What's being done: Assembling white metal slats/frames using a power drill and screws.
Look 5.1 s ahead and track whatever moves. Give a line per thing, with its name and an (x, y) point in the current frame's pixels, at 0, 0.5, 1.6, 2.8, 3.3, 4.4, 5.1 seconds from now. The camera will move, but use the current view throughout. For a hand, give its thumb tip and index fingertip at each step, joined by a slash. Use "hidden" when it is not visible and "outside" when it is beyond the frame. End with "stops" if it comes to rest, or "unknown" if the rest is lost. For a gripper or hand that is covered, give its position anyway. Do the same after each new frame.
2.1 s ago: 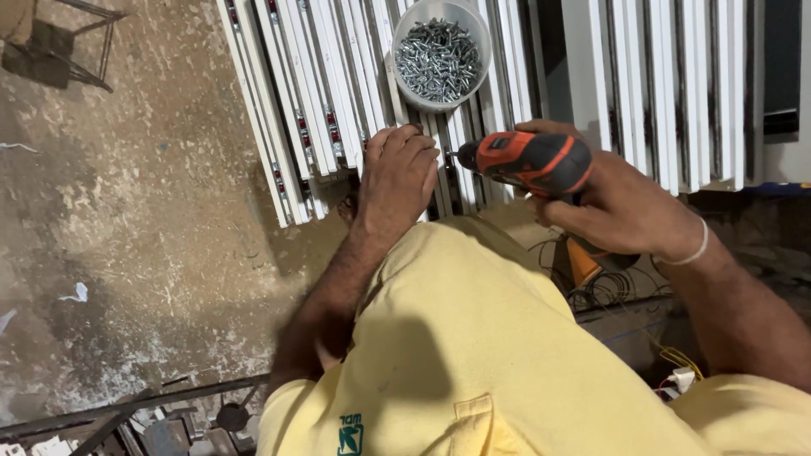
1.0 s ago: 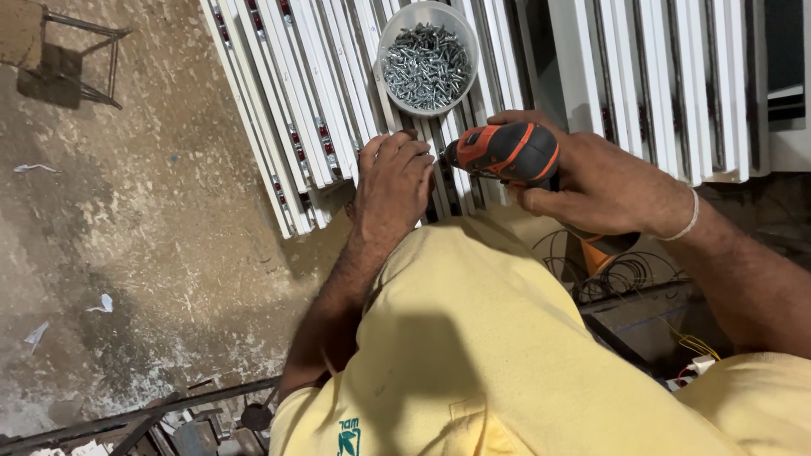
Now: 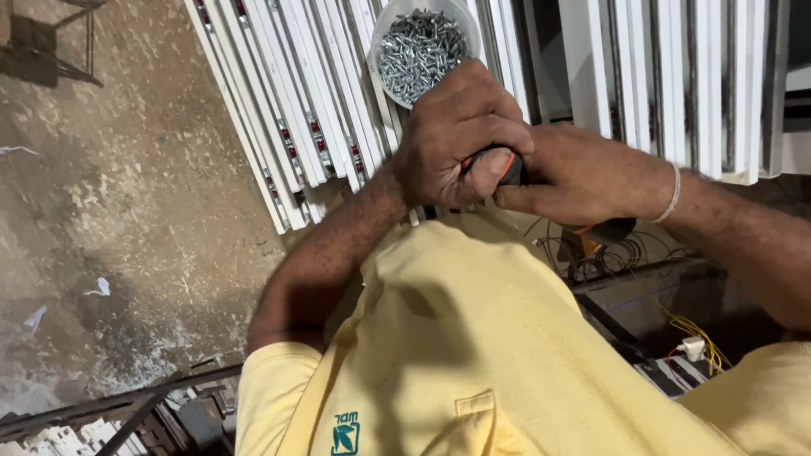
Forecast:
orange and black cordless drill: (504, 165) (495, 162) (672, 185) (622, 217) (609, 217) (559, 208) (529, 212)
small silver screw: hidden hidden (426, 113) (434, 140) (440, 146) hidden hidden
left hand: (503, 149)/(517, 147) (474, 91)/(483, 75) (421, 100)/(438, 89) (418, 136)/(442, 131) (424, 145)/(440, 133) (455, 192)/(467, 180) (531, 219)/(539, 164)
right hand: (493, 203)/(492, 166) (500, 210)/(484, 132) (655, 238)/(647, 176) (595, 256)/(618, 177) (588, 256)/(613, 176) (568, 258)/(541, 174) (527, 254)/(515, 195)

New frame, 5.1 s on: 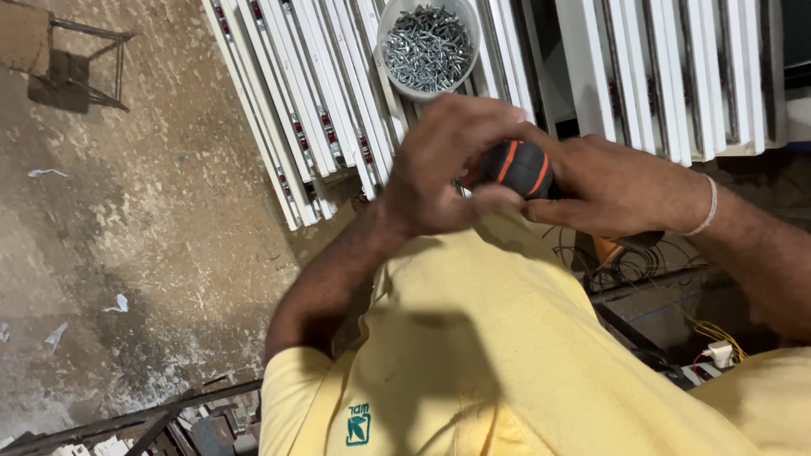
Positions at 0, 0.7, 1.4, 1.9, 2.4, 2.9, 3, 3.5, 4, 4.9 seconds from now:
orange and black cordless drill: (517, 171) (505, 191) (519, 183) (647, 195) (665, 188) (677, 188) (669, 185) (649, 176) (556, 137) (533, 147)
small silver screw: hidden hidden hidden hidden hidden (468, 101) (466, 101) (484, 139) hidden hidden
left hand: (516, 170)/(521, 117) (546, 190)/(537, 174) (536, 194)/(539, 159) (445, 62)/(433, 29) (458, 48)/(461, 35) (451, 95)/(458, 94) (450, 97)/(457, 96) (487, 148)/(494, 143) (476, 134)/(480, 120) (556, 130)/(561, 119)
right hand: (519, 216)/(506, 163) (511, 224)/(524, 200) (523, 215)/(526, 191) (646, 249)/(633, 161) (640, 233)/(645, 165) (637, 226)/(659, 159) (630, 228)/(656, 158) (645, 223)/(647, 139) (562, 186)/(542, 107) (523, 186)/(544, 163)

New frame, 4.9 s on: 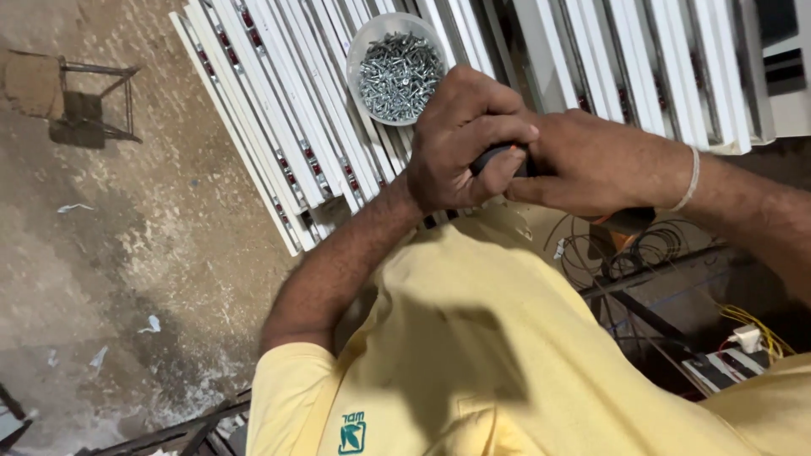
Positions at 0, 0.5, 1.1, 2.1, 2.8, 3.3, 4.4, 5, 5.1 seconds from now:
orange and black cordless drill: (502, 158) (498, 156) (631, 147) (647, 166) (658, 165) (660, 163) (537, 184) (522, 195) (524, 195)
left hand: (515, 144)/(523, 131) (506, 142)/(517, 131) (424, 71)/(407, 38) (412, 56)/(420, 31) (419, 87)/(421, 69) (424, 94)/(431, 80) (463, 181)/(463, 173) (526, 211)/(533, 144) (532, 216)/(540, 156)
right hand: (498, 196)/(522, 170) (494, 189)/(514, 166) (636, 219)/(597, 130) (622, 216)/(615, 158) (620, 214)/(648, 131) (624, 210)/(645, 133) (545, 232)/(525, 149) (528, 236)/(527, 180) (530, 241)/(538, 200)

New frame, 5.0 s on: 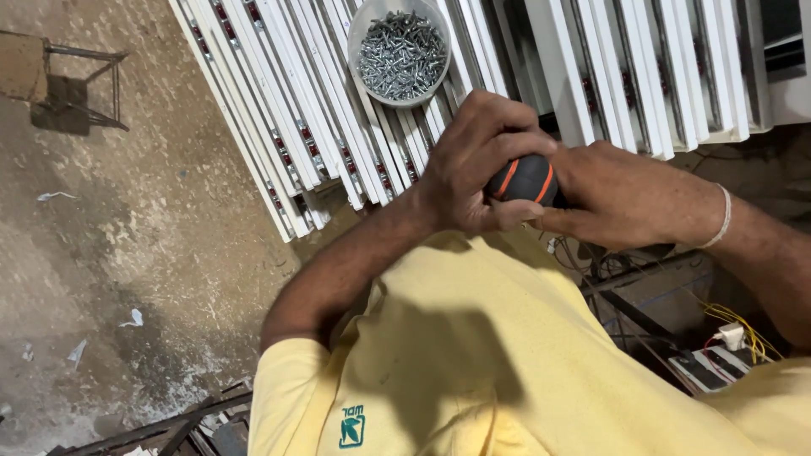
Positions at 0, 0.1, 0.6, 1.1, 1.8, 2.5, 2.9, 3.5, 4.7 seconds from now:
orange and black cordless drill: (525, 180) (527, 181) (518, 179) (621, 156) (723, 145) (644, 177) (628, 181) (652, 119) (567, 95)
left hand: (530, 192)/(538, 127) (536, 198)/(544, 140) (523, 203)/(534, 146) (457, 43)/(443, 20) (438, 14)/(424, 5) (414, 41)/(418, 40) (422, 47)/(421, 45) (499, 120)/(509, 103) (582, 129)/(570, 23)
right hand: (530, 223)/(529, 169) (532, 228)/(539, 189) (524, 226)/(522, 182) (619, 227)/(584, 148) (681, 199)/(702, 113) (600, 220)/(669, 127) (592, 212)/(655, 123) (657, 191)/(630, 86) (586, 151)/(553, 66)

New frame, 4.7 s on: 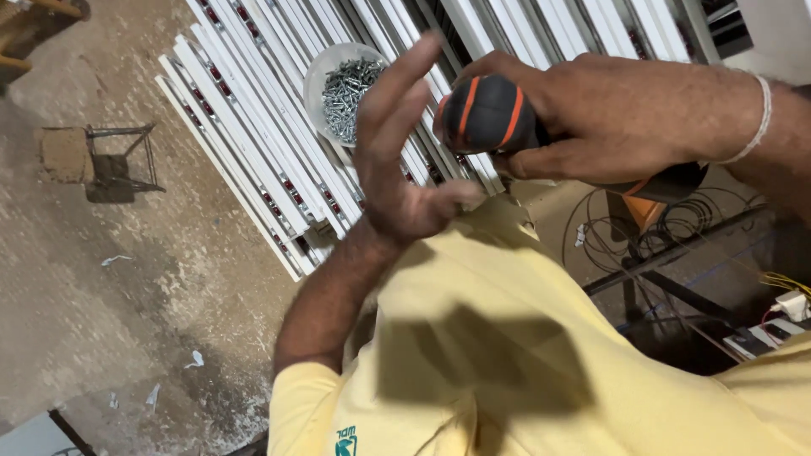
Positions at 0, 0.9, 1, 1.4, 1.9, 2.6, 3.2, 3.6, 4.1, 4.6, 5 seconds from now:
orange and black cordless drill: (488, 117) (498, 127) (497, 118) (645, 117) (640, 135) (620, 133) (600, 177) (551, 140) (534, 143) (520, 150) (525, 180)
left hand: (475, 162)/(437, 70) (510, 142)/(512, 92) (455, 134)/(461, 68) (378, 118)/(370, 85) (361, 92)/(359, 70) (383, 109)/(376, 85) (453, 168)/(465, 150) (470, 170)/(476, 158) (467, 168)/(463, 159) (508, 151)/(513, 95) (562, 202)/(558, 141)
right hand: (514, 169)/(473, 90) (502, 168)/(509, 145) (516, 169)/(509, 130) (615, 186)/(573, 102) (618, 192)/(586, 127) (595, 193)/(591, 97) (630, 225)/(580, 131) (565, 201)/(536, 141) (552, 197)/(517, 121) (546, 202)/(513, 122) (537, 213)/(568, 198)

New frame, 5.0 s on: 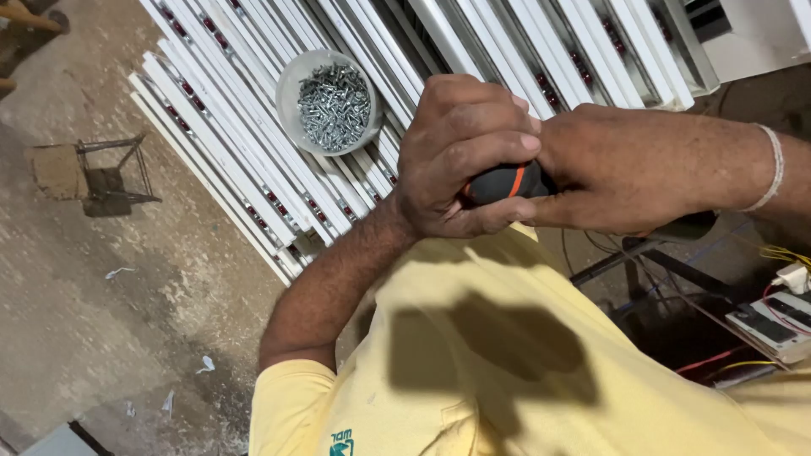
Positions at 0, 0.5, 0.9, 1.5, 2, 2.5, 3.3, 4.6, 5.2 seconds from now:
orange and black cordless drill: (507, 181) (501, 185) (543, 151) (602, 171) (592, 157) (584, 169) (497, 104) (458, 103) (459, 109)
small silver screw: hidden hidden hidden hidden (340, 96) (380, 125) hidden hidden hidden
left hand: (541, 207)/(532, 143) (528, 218)/(521, 154) (389, 117)/(384, 75) (356, 122)/(355, 97) (333, 103)/(342, 81) (355, 123)/(376, 123) (442, 124)/(444, 105) (460, 131)/(468, 48) (463, 150)/(470, 59)
right hand: (524, 213)/(557, 195) (511, 214)/(553, 202) (571, 221)/(522, 166) (613, 223)/(576, 147) (575, 217)/(555, 151) (566, 223)/(561, 128) (525, 162)/(496, 64) (493, 155)/(498, 85) (496, 160)/(494, 87)

